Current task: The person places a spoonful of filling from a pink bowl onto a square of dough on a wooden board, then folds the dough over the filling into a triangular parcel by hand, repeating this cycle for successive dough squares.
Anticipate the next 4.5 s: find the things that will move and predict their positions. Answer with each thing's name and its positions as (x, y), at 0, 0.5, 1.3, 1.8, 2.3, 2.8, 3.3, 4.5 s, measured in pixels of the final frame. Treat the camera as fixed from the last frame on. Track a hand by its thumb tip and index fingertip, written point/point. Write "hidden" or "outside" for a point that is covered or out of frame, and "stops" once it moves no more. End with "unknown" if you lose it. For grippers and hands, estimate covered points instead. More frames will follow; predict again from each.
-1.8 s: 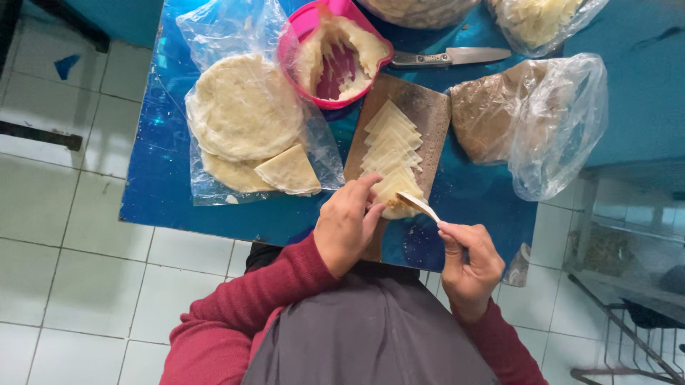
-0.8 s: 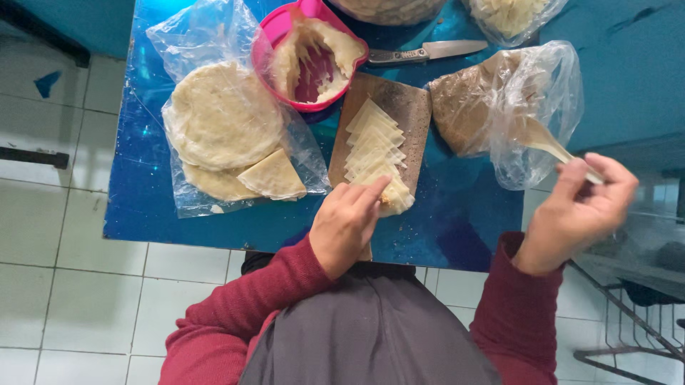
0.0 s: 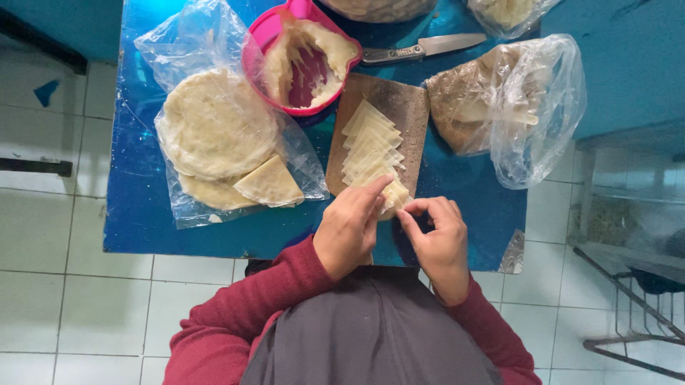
thin dough wrapper: (391, 197) (388, 193) (387, 192) (387, 191) (388, 193) (387, 187) (386, 186) (385, 175)
left hand: (381, 205)/(389, 173) (381, 208)/(392, 183) (372, 219)/(381, 204) (377, 219)/(379, 201) (379, 209)/(379, 198) (381, 191)/(373, 187) (375, 204)/(378, 192) (376, 206)/(375, 184)
right hand: (400, 212)/(409, 209) (402, 208)/(407, 200) (410, 205)/(393, 183) (406, 209)/(396, 196) (395, 201)/(396, 194) (389, 189)/(398, 195) (400, 199)/(390, 188) (393, 185)/(390, 181)

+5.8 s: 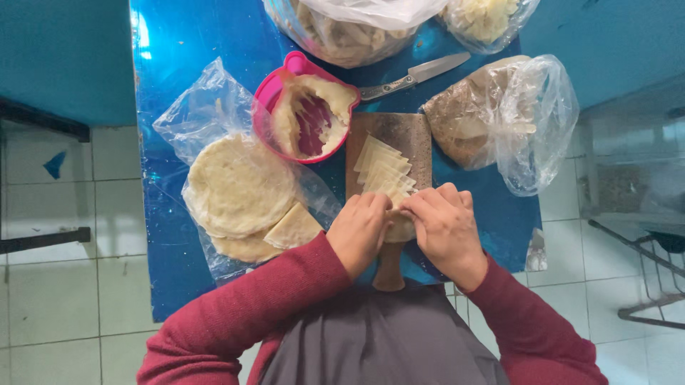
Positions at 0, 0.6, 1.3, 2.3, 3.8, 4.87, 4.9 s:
white plastic spoon: (503, 127) (503, 127) hidden (510, 118) (584, 136) (419, 197) (419, 197)
wooden cutting board: (390, 184) (390, 184) (390, 184) (390, 184) (391, 152) (386, 147) (386, 147)
thin dough wrapper: (396, 207) (400, 191) hidden hidden hidden hidden hidden
left hand: (388, 225)/(388, 209) (389, 218)/(388, 199) (390, 204)/(381, 200) (376, 226)/(366, 167) (376, 216)/(368, 162) (379, 204)/(364, 197) (380, 205)/(363, 197)
right hand: (411, 213)/(403, 208) (416, 194)/(412, 180) outside (508, 127)/(502, 121) (635, 153)/(629, 148) (459, 216)/(449, 208) (460, 217)/(448, 209)

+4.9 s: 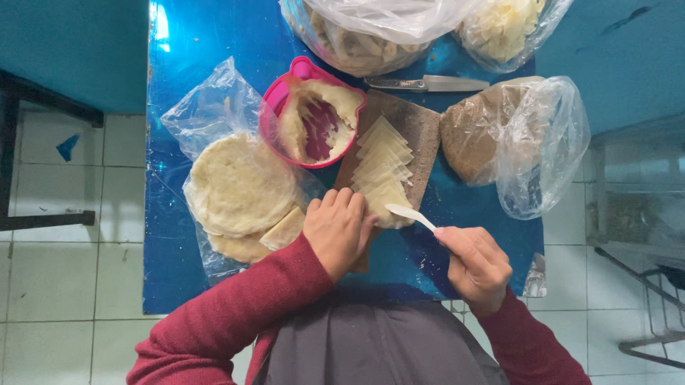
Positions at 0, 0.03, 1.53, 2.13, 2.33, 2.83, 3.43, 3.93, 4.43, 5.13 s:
white plastic spoon: (414, 216) (415, 216) (512, 168) stops
thin dough wrapper: (387, 205) (387, 205) (400, 204) (401, 206) (397, 206) (395, 205) (407, 202) (406, 188) (404, 189) (404, 183)
left hand: (374, 220)/(360, 212) (375, 221)/(360, 212) (378, 231)/(390, 211) (388, 225)/(396, 202) (388, 226)/(397, 202) (385, 230)/(385, 218) (386, 215)/(380, 207) (374, 236)/(379, 213) (382, 222)/(381, 210) (378, 230)/(381, 206)
right hand: (453, 237)/(443, 229) (454, 239)/(442, 230) (410, 220)/(416, 218) (417, 216)/(418, 205) (406, 218)/(413, 204) (404, 234)/(398, 212) (398, 213)/(405, 210) (401, 218)/(398, 207) (402, 207)/(398, 200) (402, 201)/(398, 197)

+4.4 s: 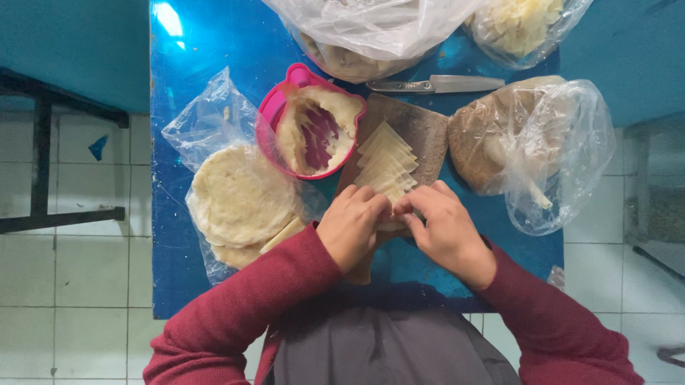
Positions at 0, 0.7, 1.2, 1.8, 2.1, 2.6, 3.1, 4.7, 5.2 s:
white plastic spoon: (521, 178) (521, 178) (521, 178) (521, 178) (521, 178) (521, 178) (521, 178) (583, 156) (574, 162)
thin dough wrapper: (392, 210) (392, 206) (392, 203) (391, 198) (392, 186) hidden hidden hidden hidden
left hand: (383, 231)/(383, 218) (380, 237)/(382, 214) (387, 230)/(384, 207) (382, 222)/(382, 194) (379, 212)/(380, 189) (384, 222)/(411, 202) (424, 16)/outside unknown
right hand: (405, 216)/(400, 209) (404, 210)/(399, 206) (404, 207)/(397, 200) (407, 214)/(396, 197) (410, 192)/(401, 181) (523, 222)/(532, 214) (542, 181)/(547, 167) (625, 153)/(608, 151) (623, 167)/(608, 164)

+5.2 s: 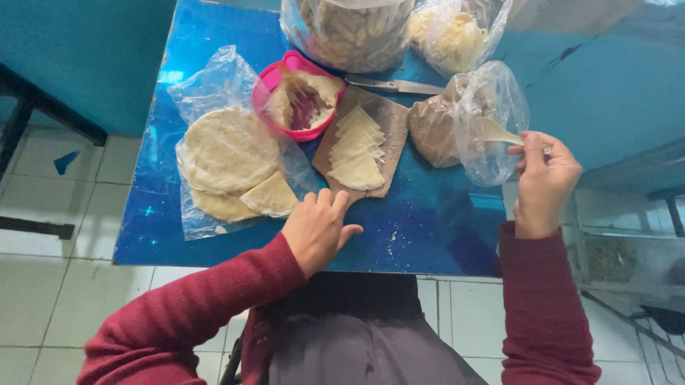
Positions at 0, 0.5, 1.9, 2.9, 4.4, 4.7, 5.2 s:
white plastic spoon: (503, 136) (506, 138) (440, 164) (456, 134) stops
wooden cutting board: (361, 145) (371, 159) (365, 154) stops
thin dough wrapper: (358, 172) (358, 172) (358, 172) (377, 177) (375, 179) (376, 177) (376, 171)
left hand: (358, 232)/(340, 205) (357, 180)/(347, 175) (362, 183)/(358, 169) (370, 185)/(374, 164) (375, 204)/(368, 187) (367, 193)/(366, 185) (370, 181)/(365, 177)
right hand: (537, 136)/(527, 137) (544, 144)/(535, 143) (469, 184)/(471, 181) (392, 189)/(397, 184) (386, 196)/(381, 184) (384, 190)/(385, 182) (381, 181)/(382, 171)

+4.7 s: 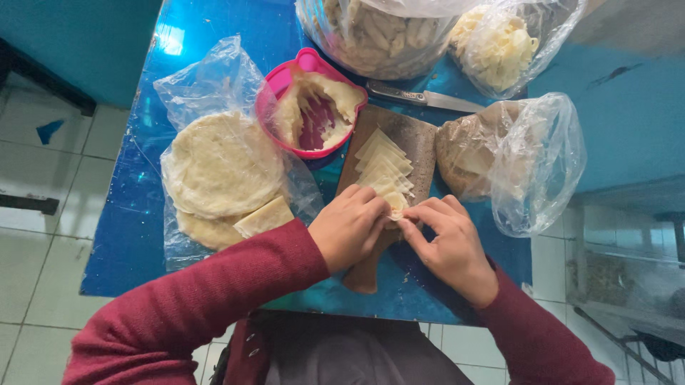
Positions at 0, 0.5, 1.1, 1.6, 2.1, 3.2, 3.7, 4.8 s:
thin dough wrapper: (395, 212) (396, 202) (392, 204) (386, 201) (389, 200) (390, 193) (389, 182) hidden
left hand: (383, 225)/(382, 215) (387, 210)/(381, 204) (369, 215)/(377, 208) (373, 209)/(373, 205) (368, 217)/(372, 207) (369, 207)/(377, 196) (373, 200)/(386, 171) (455, 10)/outside
right hand: (402, 225)/(404, 215) (399, 212)/(401, 200) (404, 217)/(396, 210) (393, 212)/(394, 208) (397, 216)/(394, 209) (401, 201)/(396, 194) (405, 198)/(394, 183) (512, 181)/(517, 172)

